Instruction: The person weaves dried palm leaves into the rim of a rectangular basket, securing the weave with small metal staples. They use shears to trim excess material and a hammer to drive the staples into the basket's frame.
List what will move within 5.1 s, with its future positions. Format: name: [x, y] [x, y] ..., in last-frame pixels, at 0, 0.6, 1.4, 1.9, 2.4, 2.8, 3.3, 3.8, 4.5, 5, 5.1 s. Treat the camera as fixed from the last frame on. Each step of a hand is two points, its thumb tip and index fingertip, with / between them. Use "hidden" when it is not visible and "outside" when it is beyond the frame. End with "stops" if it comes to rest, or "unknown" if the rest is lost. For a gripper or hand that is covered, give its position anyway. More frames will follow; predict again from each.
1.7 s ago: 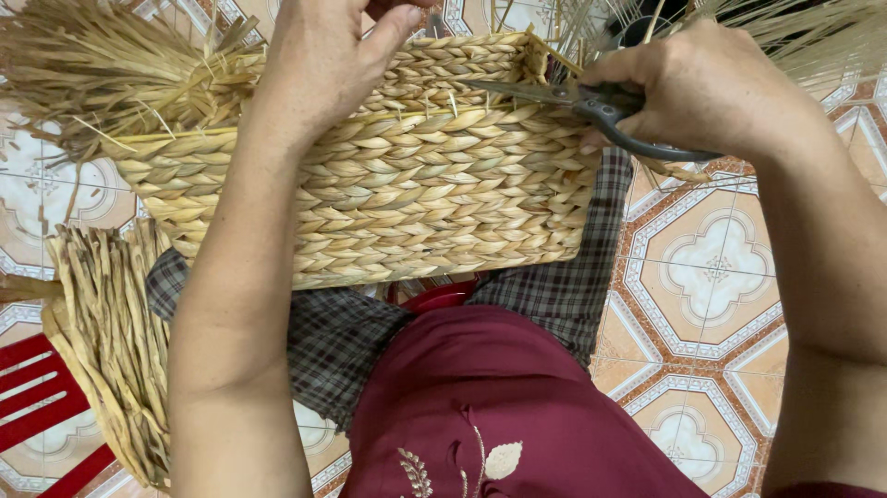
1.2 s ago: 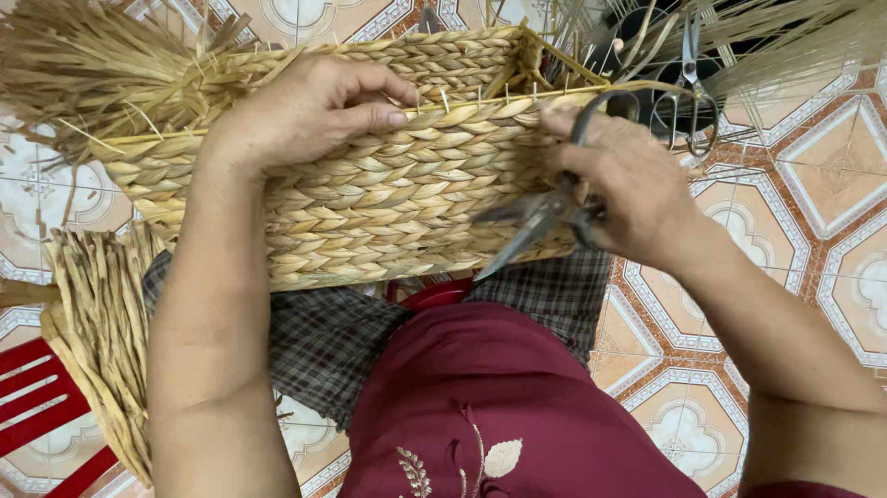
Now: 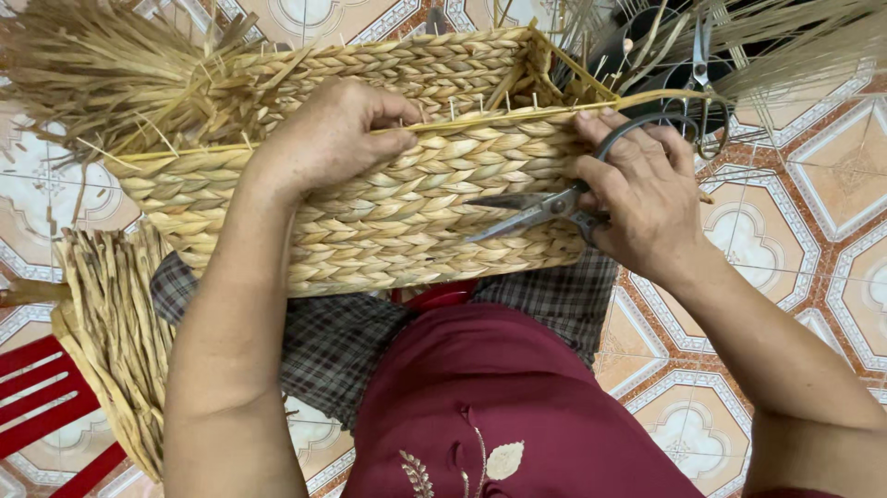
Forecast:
woven rectangular basket: [374, 169] [388, 168] [388, 166] [390, 162] [377, 170] [372, 162] [369, 164] [370, 166] [385, 152] [415, 148] [421, 146]
large black-handled shears: [561, 203] [551, 197] [671, 116] [651, 88] [653, 107] [350, 126] [313, 119] [317, 120] [340, 234] [309, 218] [307, 208]
left hand: [413, 139]/[422, 121] [412, 138]/[417, 124] [118, 132]/[74, 112] [183, 221]/[153, 188] [168, 195]/[155, 186] [162, 141]/[145, 133] [193, 141]/[181, 136] [199, 129]/[192, 128] [226, 167]/[231, 145] [258, 161]/[243, 152] [264, 157]/[248, 149]
right hand: [591, 190]/[578, 165] [601, 189]/[571, 157] [613, 136]/[667, 86] [595, 108]/[635, 77] [605, 123]/[635, 77] [383, 178]/[367, 96] [346, 171]/[332, 98] [339, 174]/[318, 115] [352, 212]/[312, 189] [363, 216]/[305, 184] [361, 208]/[306, 177]

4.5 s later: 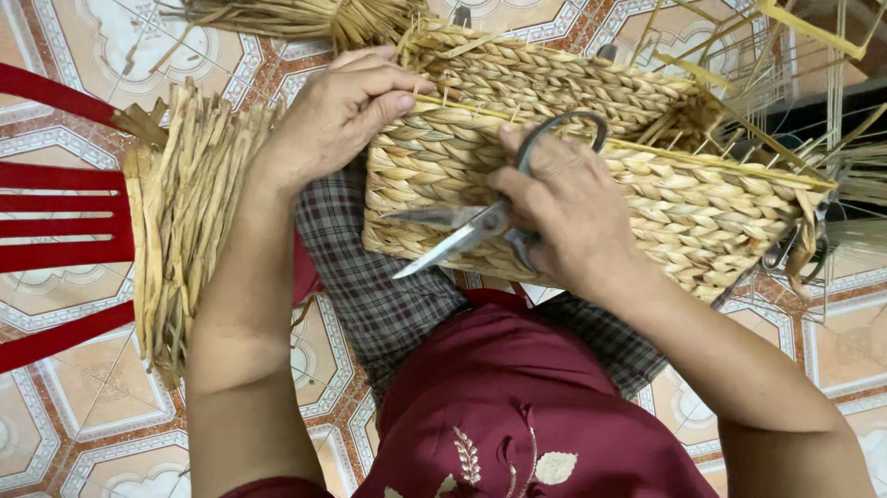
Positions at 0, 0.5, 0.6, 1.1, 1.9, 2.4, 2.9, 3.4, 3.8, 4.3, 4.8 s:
woven rectangular basket: [575, 166] [585, 172] [588, 173] [583, 172] [575, 174] [577, 158] [574, 152] [573, 149] [558, 172] [557, 164] [568, 161]
large black-handled shears: [495, 219] [455, 186] [456, 175] [535, 232] [520, 218] [595, 237] [587, 204] [571, 194] [600, 288] [754, 314] [753, 272]
left hand: [410, 102]/[420, 83] [433, 110]/[420, 93] [438, 108]/[423, 92] [472, 116]/[471, 63] [535, 146]/[523, 135] [525, 93]/[525, 82] [500, 151]/[493, 145] [508, 148]/[500, 141] [486, 109]/[502, 100] [732, 262]/[753, 244] [776, 224]/[775, 227]
right hand: [509, 203]/[504, 168] [500, 207]/[476, 154] [500, 199]/[477, 148] [567, 244]/[553, 198] [556, 222]/[540, 185] [605, 255]/[614, 218] [608, 248]/[614, 190] [595, 243]/[603, 189] [605, 318]/[633, 275] [734, 330]/[791, 319] [748, 296]/[788, 270]

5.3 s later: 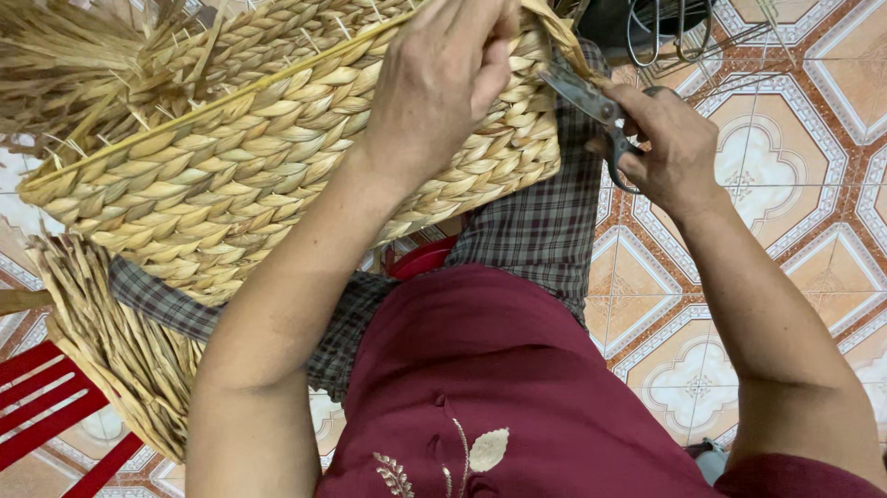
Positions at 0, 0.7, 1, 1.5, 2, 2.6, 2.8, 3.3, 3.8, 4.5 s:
woven rectangular basket: [305, 131] [280, 142] [303, 127] [302, 134] [295, 141] [256, 162] [275, 141] [247, 147] [276, 139] [290, 125]
large black-handled shears: [607, 112] [550, 150] [557, 158] [556, 169] [312, 266] [275, 278] [311, 269] [704, 93] outside outside
left hand: [503, 52]/[501, 48] [517, 124]/[516, 114] [525, 115]/[521, 109] [468, 263]/[479, 251] [262, 255]/[246, 248] [254, 240]/[238, 242] [289, 278]/[283, 268] [346, 234]/[340, 191] outside outside
right hand: [593, 141]/[613, 96] [581, 165]/[574, 128] [580, 164]/[583, 131] [574, 179]/[600, 132] [439, 241]/[397, 202] [413, 242]/[356, 211] [437, 239]/[390, 202] [659, 94]/[716, 38] outside [729, 29]/outside

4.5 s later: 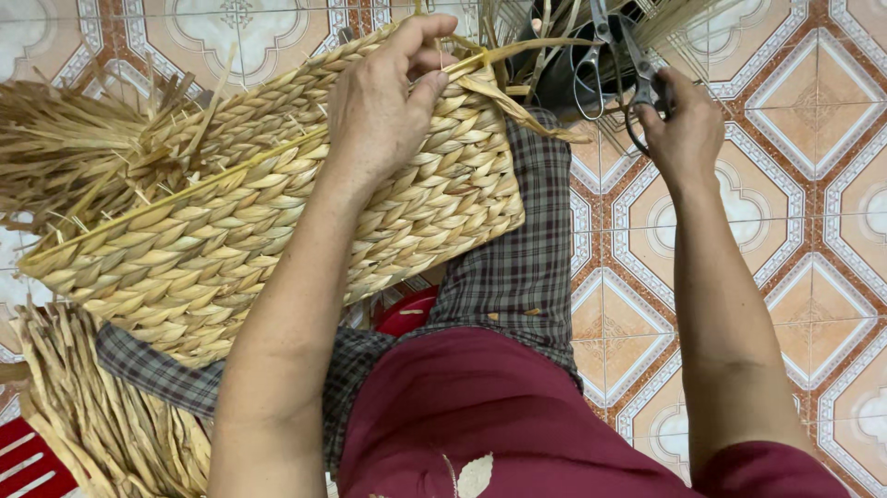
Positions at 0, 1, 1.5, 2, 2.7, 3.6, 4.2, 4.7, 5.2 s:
woven rectangular basket: [298, 194] [291, 200] [271, 201] [362, 176] [239, 246] [179, 286] [186, 283] [181, 290] [174, 283]
large black-handled shears: [644, 72] [405, 160] stops
long dried leaf strand: hidden [508, 61] [477, 19] [399, 151] [278, 354] [236, 416] [230, 419] [219, 290] [237, 314]
left hand: [440, 74]/[446, 24] [446, 70]/[469, 25] [449, 22]/outside unknown
right hand: [640, 107]/[660, 70] [518, 63]/[526, 58] [541, 53]/[534, 44] [562, 87]/[525, 42] [456, 226]/[450, 183] [207, 337]/[148, 317] [226, 314]/[219, 319] [219, 332]/[155, 316] [204, 341]/[158, 340]

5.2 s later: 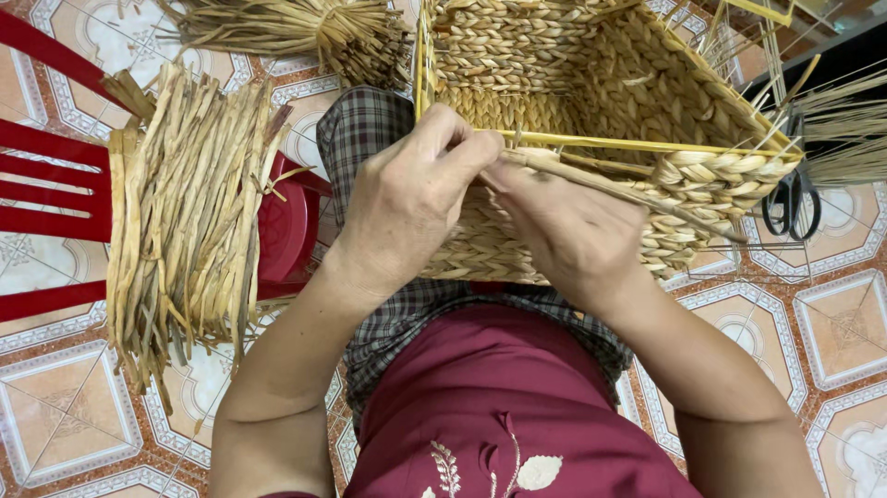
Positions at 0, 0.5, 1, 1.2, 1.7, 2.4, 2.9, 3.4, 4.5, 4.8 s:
woven rectangular basket: [568, 131] [570, 134] [579, 138] [581, 139] [575, 140] [580, 139] [578, 146] [572, 147] [576, 150] [581, 151]
long dried leaf strand: [617, 191] [551, 164] [553, 166] [558, 167] [545, 179] [570, 239] [585, 199] [542, 204] [592, 186] [622, 183]
left hand: [478, 154]/[493, 148] [499, 150]/[493, 139] [503, 178]/[500, 155] [516, 168]/[510, 160] [523, 155]/[516, 148] [508, 162]/[517, 134] [528, 186]/[538, 156] [531, 217]/[514, 211] [565, 158]/[590, 129] [583, 163]/[605, 146]
right hand: [507, 192]/[509, 164] [564, 191]/[589, 175] [576, 191]/[585, 186] [593, 176]/[586, 127] [544, 211]/[552, 190] [590, 190]/[600, 175] [631, 196]/[637, 191] [562, 166]/[554, 166] [660, 164]/[637, 156] [670, 164]/[664, 133]

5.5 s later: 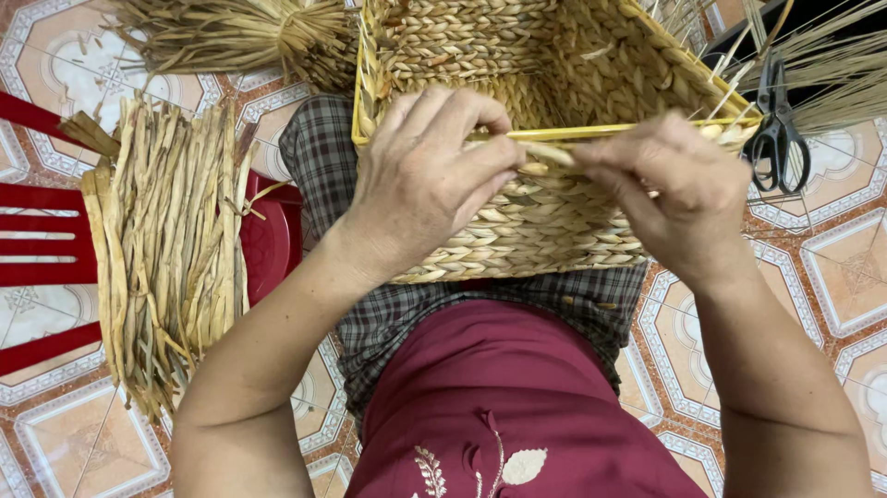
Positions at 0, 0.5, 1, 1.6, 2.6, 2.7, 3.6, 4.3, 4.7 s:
woven rectangular basket: [520, 127] [519, 130] [525, 130] [527, 135] [523, 140] [522, 142] [527, 143] [530, 147] [533, 147]
long dried leaf strand: [552, 155] [534, 199] [519, 171] [513, 161] [502, 162] [501, 160] [516, 178] [513, 180] [477, 144]
left hand: [516, 175]/[509, 157] [505, 159]/[496, 134] [482, 143]/[473, 131] [498, 160]/[475, 146] [486, 163]/[488, 151] [486, 161]/[487, 151] [479, 154]/[498, 149] [475, 129]/[487, 129] [464, 134]/[462, 128]
right hand: [592, 157]/[587, 146] [545, 227]/[549, 212] [546, 167]/[540, 157] [519, 168]/[523, 155] [512, 174]/[510, 155] [514, 177]/[503, 159] [550, 155]/[549, 139] [538, 173]/[559, 178] [556, 166]/[562, 168]

